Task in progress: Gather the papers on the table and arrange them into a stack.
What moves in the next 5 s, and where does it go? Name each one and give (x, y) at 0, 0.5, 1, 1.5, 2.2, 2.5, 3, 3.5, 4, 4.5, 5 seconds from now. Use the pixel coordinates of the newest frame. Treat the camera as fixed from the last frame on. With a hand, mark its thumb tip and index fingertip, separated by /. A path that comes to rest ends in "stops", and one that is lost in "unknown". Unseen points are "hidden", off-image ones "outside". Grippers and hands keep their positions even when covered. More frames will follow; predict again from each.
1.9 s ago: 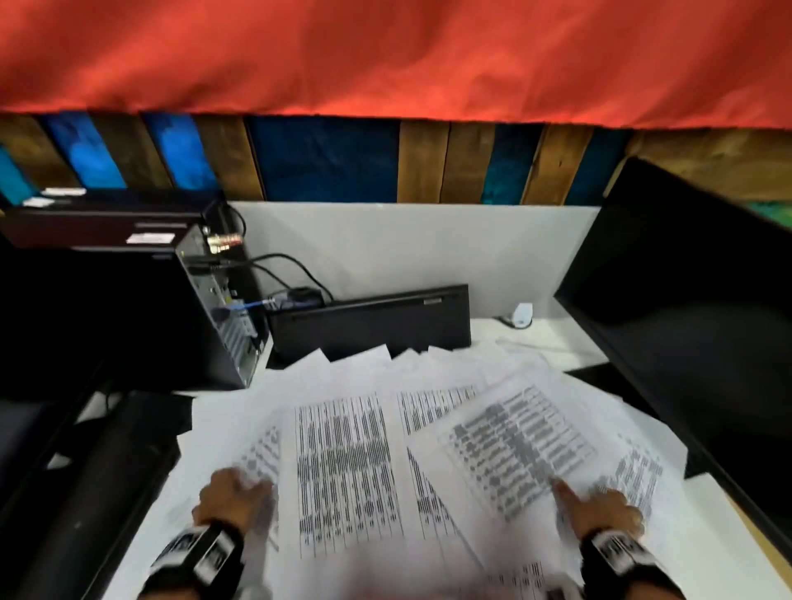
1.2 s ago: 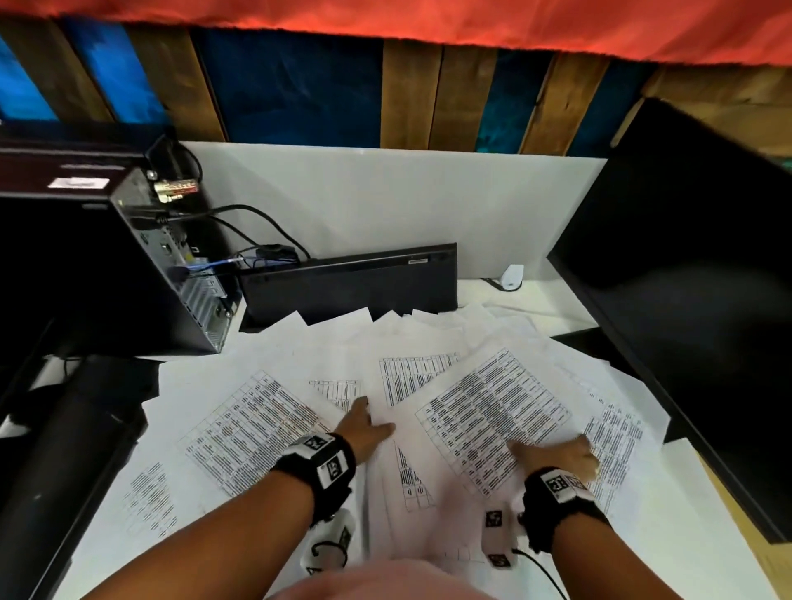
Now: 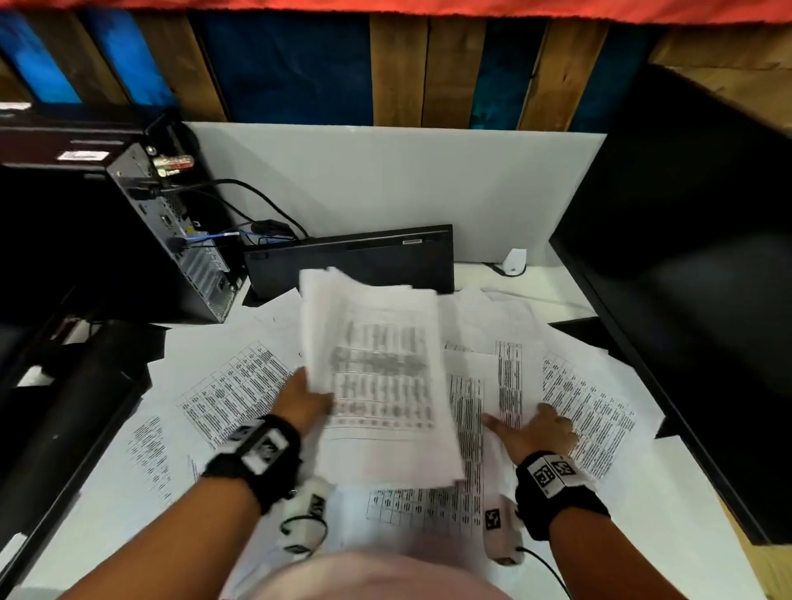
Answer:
bunch of printed table sheets: (381, 377) (283, 399) (265, 389) (306, 408) hidden hidden hidden hidden hidden hidden hidden
stack of printed papers: (463, 433) (426, 433) (457, 414) (410, 419) (407, 425) (418, 423) (409, 428) (399, 424) (426, 420) (401, 423) (349, 419)
left hand: (336, 405)/(330, 386) (238, 440)/(210, 441) (203, 414)/(196, 376) (256, 396)/(257, 381) (296, 386)/(285, 379) (292, 370)/(283, 376) (315, 399)/(314, 389) (325, 371)/(322, 369) (252, 410)/(216, 407) (264, 397)/(258, 392) (304, 396)/(277, 382)
right hand: (483, 417)/(543, 410) (434, 437)/(501, 409) (492, 395)/(505, 383) (432, 399)/(458, 365) (433, 419)/(446, 405) (444, 404)/(457, 397) (465, 417)/(479, 395) (456, 403)/(467, 397) (455, 402)/(490, 392) (424, 392)/(434, 378) (401, 396)/(409, 387)

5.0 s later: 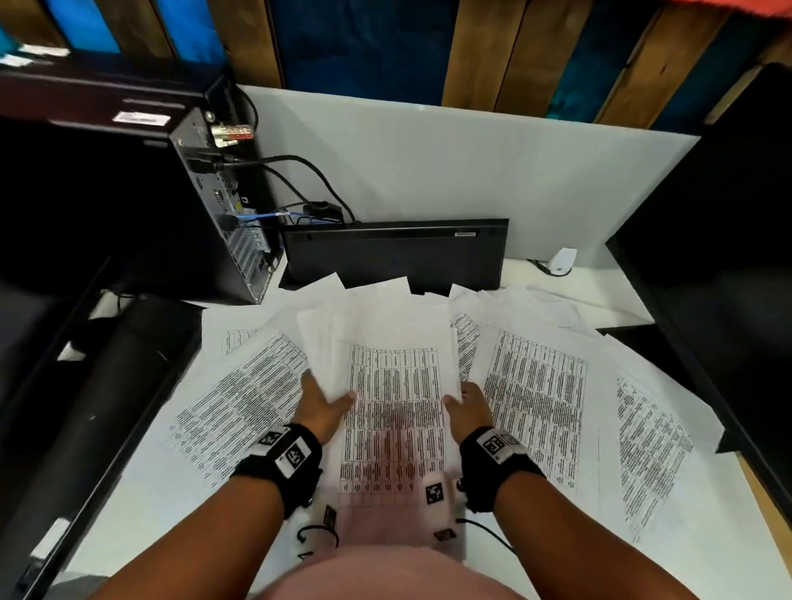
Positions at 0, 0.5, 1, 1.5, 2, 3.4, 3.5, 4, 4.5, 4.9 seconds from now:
stack of printed papers: (394, 416) (373, 414) (374, 412) (369, 427) (375, 398) (371, 418) (371, 418) (370, 415) (370, 415) (345, 440)
bunch of printed table sheets: (535, 402) (521, 403) (532, 361) (471, 299) hidden hidden hidden hidden hidden hidden
bunch of printed table sheets: (646, 452) (646, 452) (646, 452) (646, 452) (646, 452) (646, 452) (603, 440) (553, 408) (716, 227) (434, 359)
left hand: (353, 391)/(321, 373) (329, 416)/(315, 387) (326, 406)/(310, 382) (320, 395)/(304, 380) (332, 417)/(318, 395) (337, 418)/(319, 395) (338, 416)/(320, 395) (338, 414)/(319, 395) (336, 415)/(321, 395) (315, 369)/(319, 373)
right hand: (450, 396)/(456, 386) (525, 404)/(579, 415) (585, 384)/(591, 375) (532, 319)/(538, 302) (479, 386)/(525, 391) (562, 416)/(599, 434) (608, 442)/(669, 503) (572, 419)/(581, 423) (779, 298)/(782, 248) (509, 369)/(525, 346)

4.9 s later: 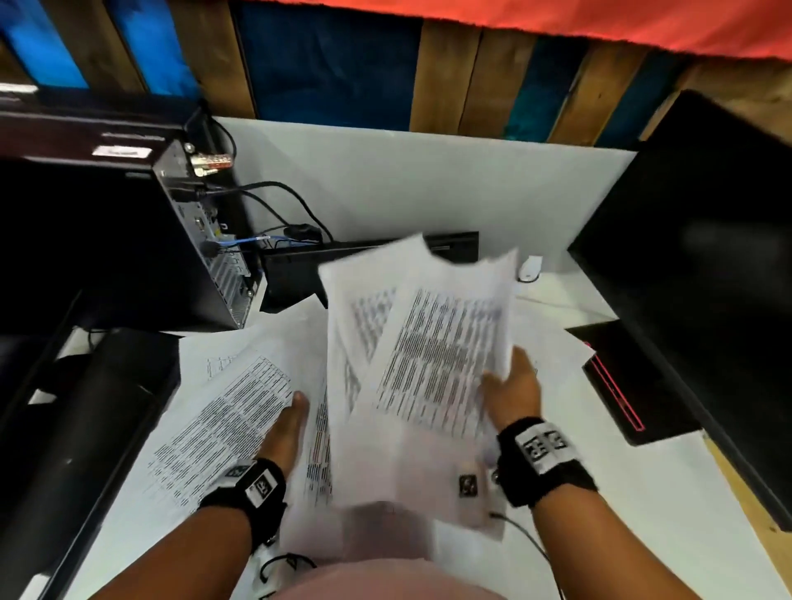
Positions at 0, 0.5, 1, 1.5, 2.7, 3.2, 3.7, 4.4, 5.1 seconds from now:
stack of printed papers: (340, 458) (378, 429) (377, 428) (365, 418) (349, 416) (377, 412) (385, 409) (381, 402) (337, 403)
bunch of printed table sheets: (433, 359) (403, 397) hidden hidden hidden hidden hidden hidden hidden
bunch of printed table sheets: (494, 372) (494, 372) (494, 372) (491, 367) (416, 371) (394, 384) (417, 375) hidden hidden
bunch of printed table sheets: hidden hidden hidden hidden (511, 358) (511, 358) (511, 358) (507, 356) (426, 378)
left hand: (306, 388)/(308, 393) (303, 412)/(293, 406) (339, 412)/(297, 403) (331, 429)/(295, 406) (309, 381)/(298, 401) (329, 447)/(303, 408) (296, 384)/(308, 390) (325, 466)/(311, 417) (316, 412)/(301, 411)
right hand: (492, 371)/(505, 347) (478, 402)/(478, 405) (446, 416)/(449, 401) (501, 393)/(552, 398) (448, 381)/(461, 358) (446, 384)/(453, 379) (453, 401)/(450, 402) (512, 381)/(537, 385) (479, 373)/(497, 361)

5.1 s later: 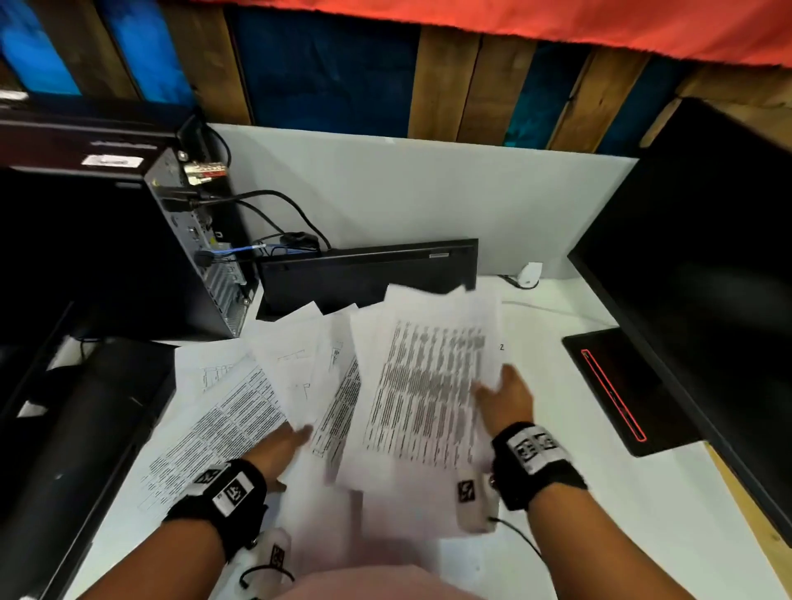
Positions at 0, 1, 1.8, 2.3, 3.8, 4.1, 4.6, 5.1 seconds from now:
stack of printed papers: (334, 414) (359, 419) (376, 415) (404, 388) (454, 415) (499, 393) (442, 402) (437, 410)
bunch of printed table sheets: (217, 433) (217, 433) (217, 433) (217, 433) (289, 431) (284, 427) (326, 418) (321, 407)
left hand: (313, 423)/(298, 422) (314, 441)/(300, 407) (331, 391)/(311, 401) (364, 424)/(353, 384) (254, 448)/(206, 441) (229, 435)/(218, 431) (335, 440)/(325, 437) (367, 413)/(346, 421)
right hand: (478, 383)/(497, 371) (458, 427)/(479, 417) (446, 411)/(470, 394) (451, 413)/(462, 400) (482, 441)/(502, 441) (508, 429)/(510, 442) (476, 419)/(489, 423) (472, 434)/(474, 430)

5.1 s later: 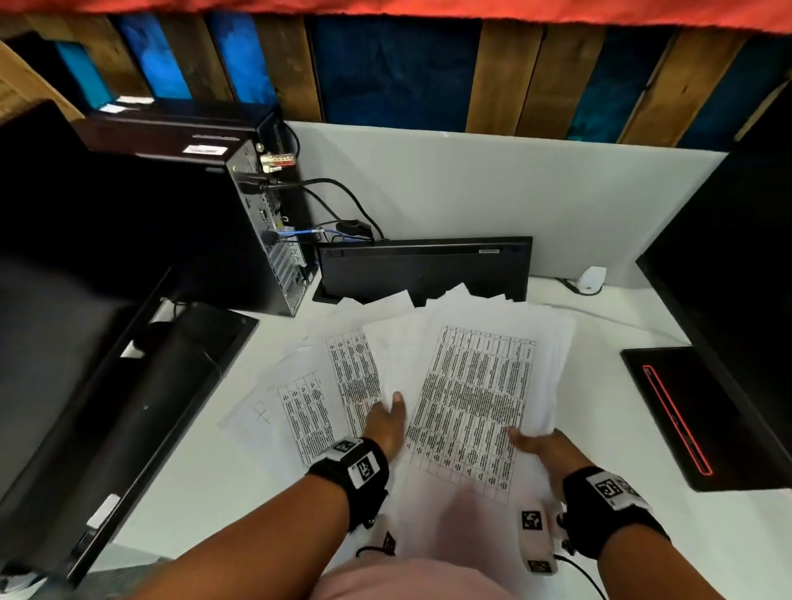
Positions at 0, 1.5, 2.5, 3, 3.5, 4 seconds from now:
stack of printed papers: (470, 405) (460, 386) (566, 245) (388, 403) (366, 403) (343, 403)
bunch of printed table sheets: (353, 377) (340, 408) (313, 396) hidden hidden hidden
left hand: (398, 394)/(380, 401) (328, 414)/(315, 401) (269, 388)/(255, 377) (284, 387)/(276, 400) (275, 396)/(265, 397) (295, 442)/(279, 417)
right hand: (502, 432)/(507, 431) (500, 408)/(511, 394) (607, 283)/(621, 278) (422, 415)/(451, 390) (420, 414)/(443, 401) (426, 409)/(454, 404)

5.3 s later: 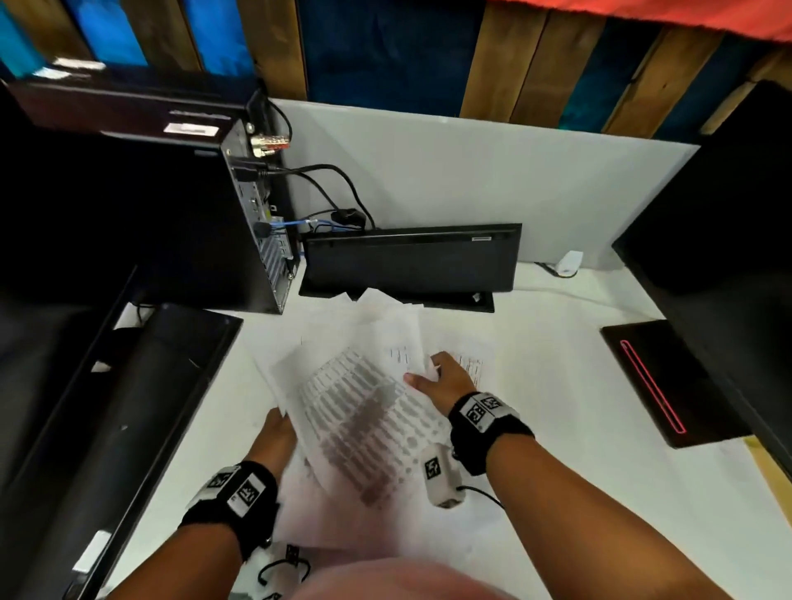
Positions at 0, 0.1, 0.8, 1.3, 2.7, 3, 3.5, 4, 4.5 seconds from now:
stack of printed papers: (353, 421) (357, 422) (377, 404) (337, 371) (450, 406) (452, 409) (431, 404) (447, 408) (437, 411)
left hand: (310, 396)/(296, 397) (321, 418)/(306, 403) (293, 422)/(288, 426) (272, 429)/(260, 384) (387, 375)/(372, 366) (339, 380)/(321, 362) (349, 401)/(336, 393) (323, 276)/(312, 248) (378, 408)/(330, 388)
right hand: (405, 376)/(424, 369) (428, 377)/(435, 378) (440, 418)/(450, 405) (452, 417)/(500, 403) (481, 425)/(500, 433) (483, 441)/(497, 441) (459, 425)/(470, 424) (499, 414)/(513, 417) (517, 431)/(520, 435)

